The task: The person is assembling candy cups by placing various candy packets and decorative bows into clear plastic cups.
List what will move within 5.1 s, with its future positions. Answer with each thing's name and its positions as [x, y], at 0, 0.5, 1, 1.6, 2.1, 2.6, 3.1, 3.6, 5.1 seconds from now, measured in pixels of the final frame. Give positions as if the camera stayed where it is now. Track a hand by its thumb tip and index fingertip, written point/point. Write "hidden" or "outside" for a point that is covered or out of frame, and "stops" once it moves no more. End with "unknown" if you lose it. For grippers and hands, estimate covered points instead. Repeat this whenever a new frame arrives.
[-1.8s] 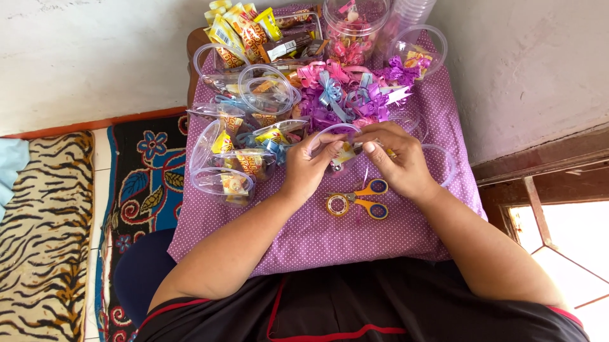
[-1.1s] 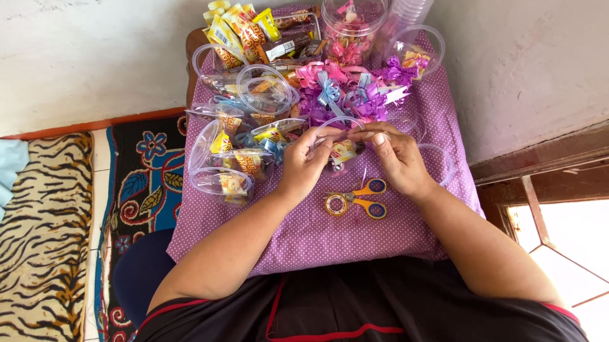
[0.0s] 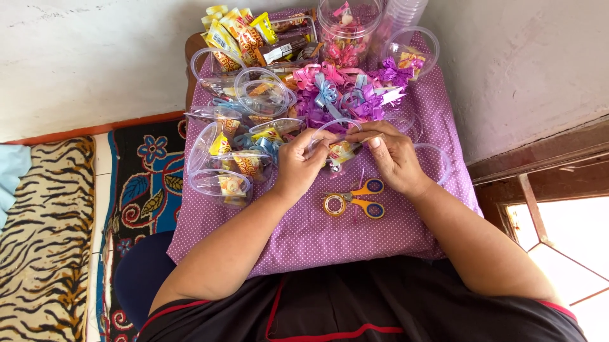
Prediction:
left hand: [324, 146]/[334, 137] [323, 145]/[333, 141] [324, 145]/[333, 143] [326, 145]/[334, 145] [330, 146]/[339, 146] [327, 146]/[337, 146] [327, 146]/[335, 142] [333, 142]/[334, 128] [340, 153]/[342, 137]
right hand: [374, 137]/[350, 139] [377, 146]/[367, 122] [358, 155]/[339, 147] [351, 160]/[343, 142] [405, 117]/[408, 115] [375, 153]/[364, 129] [363, 148]/[342, 140] [351, 153]/[345, 142] [347, 146]/[347, 144]

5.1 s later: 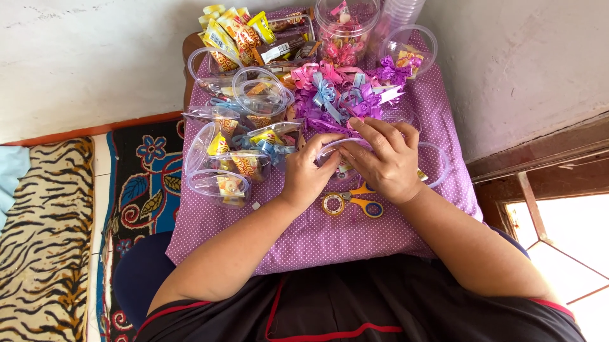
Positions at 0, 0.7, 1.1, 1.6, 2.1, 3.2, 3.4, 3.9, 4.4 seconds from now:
left hand: [339, 152]/[341, 137] [340, 151]/[335, 151] [336, 147]/[332, 147] [335, 145]/[331, 146] [337, 146]/[332, 148] [337, 147]/[333, 147] [335, 146]/[335, 144] [340, 147]/[340, 142] [337, 147]/[335, 144]
right hand: [346, 145]/[346, 144] [346, 146]/[348, 143] [336, 175]/[338, 141] [353, 150]/[349, 138] [358, 147]/[351, 139] [353, 142]/[351, 141] stops

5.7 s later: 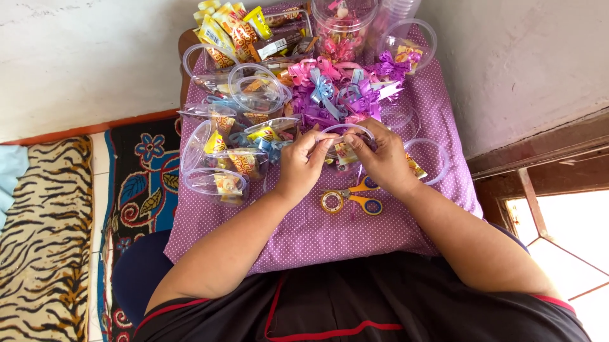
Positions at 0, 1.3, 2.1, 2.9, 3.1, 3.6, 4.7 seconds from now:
left hand: [329, 139]/[336, 138] [342, 149]/[338, 133] [345, 146]/[333, 138] [337, 147]/[338, 146] [338, 148]/[337, 147] [338, 147]/[335, 148] [343, 148]/[337, 154]
right hand: [345, 136]/[346, 138] [346, 138]/[341, 138] [340, 142]/[342, 140] [339, 146]/[342, 140] [339, 144]/[342, 142] [338, 144]/[342, 144] [333, 149]/[338, 144]

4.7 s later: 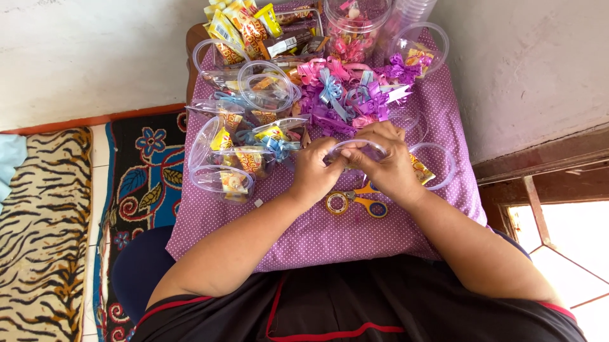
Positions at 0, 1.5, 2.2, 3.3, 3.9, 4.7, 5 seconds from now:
clear plastic cup with candy packets: [354, 156] [347, 150] [347, 149] [349, 143] [348, 150] stops
left hand: [351, 152]/[345, 158] [345, 148]/[338, 150] [342, 143]/[336, 149] [349, 144]/[343, 121] [346, 148]/[346, 147] [339, 144]/[340, 143] [343, 147]/[341, 144]
right hand: [341, 153]/[346, 148] [352, 150]/[356, 145] [350, 147]/[356, 130] [362, 137]/[366, 143] [359, 144]/[363, 147] [356, 151]/[362, 140] [362, 144]/[369, 145]

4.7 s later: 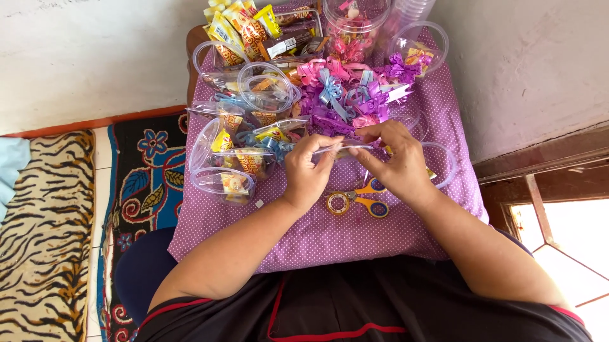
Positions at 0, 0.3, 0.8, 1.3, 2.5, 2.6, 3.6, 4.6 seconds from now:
right hand: [356, 151]/[362, 139] [362, 144]/[368, 145] [363, 141]/[367, 141] [360, 146]/[362, 142] [358, 145]/[364, 147] [356, 145]/[364, 148] [355, 150]/[357, 141] [354, 153]/[358, 148]

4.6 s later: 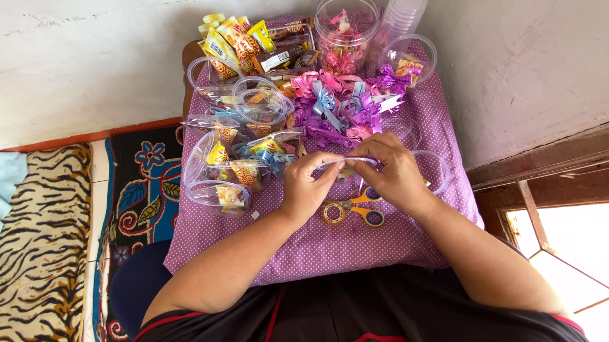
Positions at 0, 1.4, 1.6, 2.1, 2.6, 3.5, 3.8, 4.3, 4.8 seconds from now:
clear plastic cup with candy packets: [344, 168] [349, 163] [349, 163] [348, 166] [349, 169] [349, 163] [352, 164] [356, 158] [349, 157]
left hand: [339, 163]/[342, 161] [340, 158]/[343, 152] [337, 156]/[341, 156] [339, 157]/[343, 158] [341, 157]/[345, 157] [337, 157]/[339, 155] [342, 156]/[343, 154] [351, 176]/[344, 145] [348, 171]/[344, 151]
right hand: [350, 164]/[353, 159] [355, 157]/[361, 161] [356, 156]/[362, 162] [351, 162]/[352, 153] [352, 163]/[354, 160] [355, 158]/[359, 159] [356, 158]/[359, 160] [355, 157]/[357, 152] [384, 135]/[359, 135]

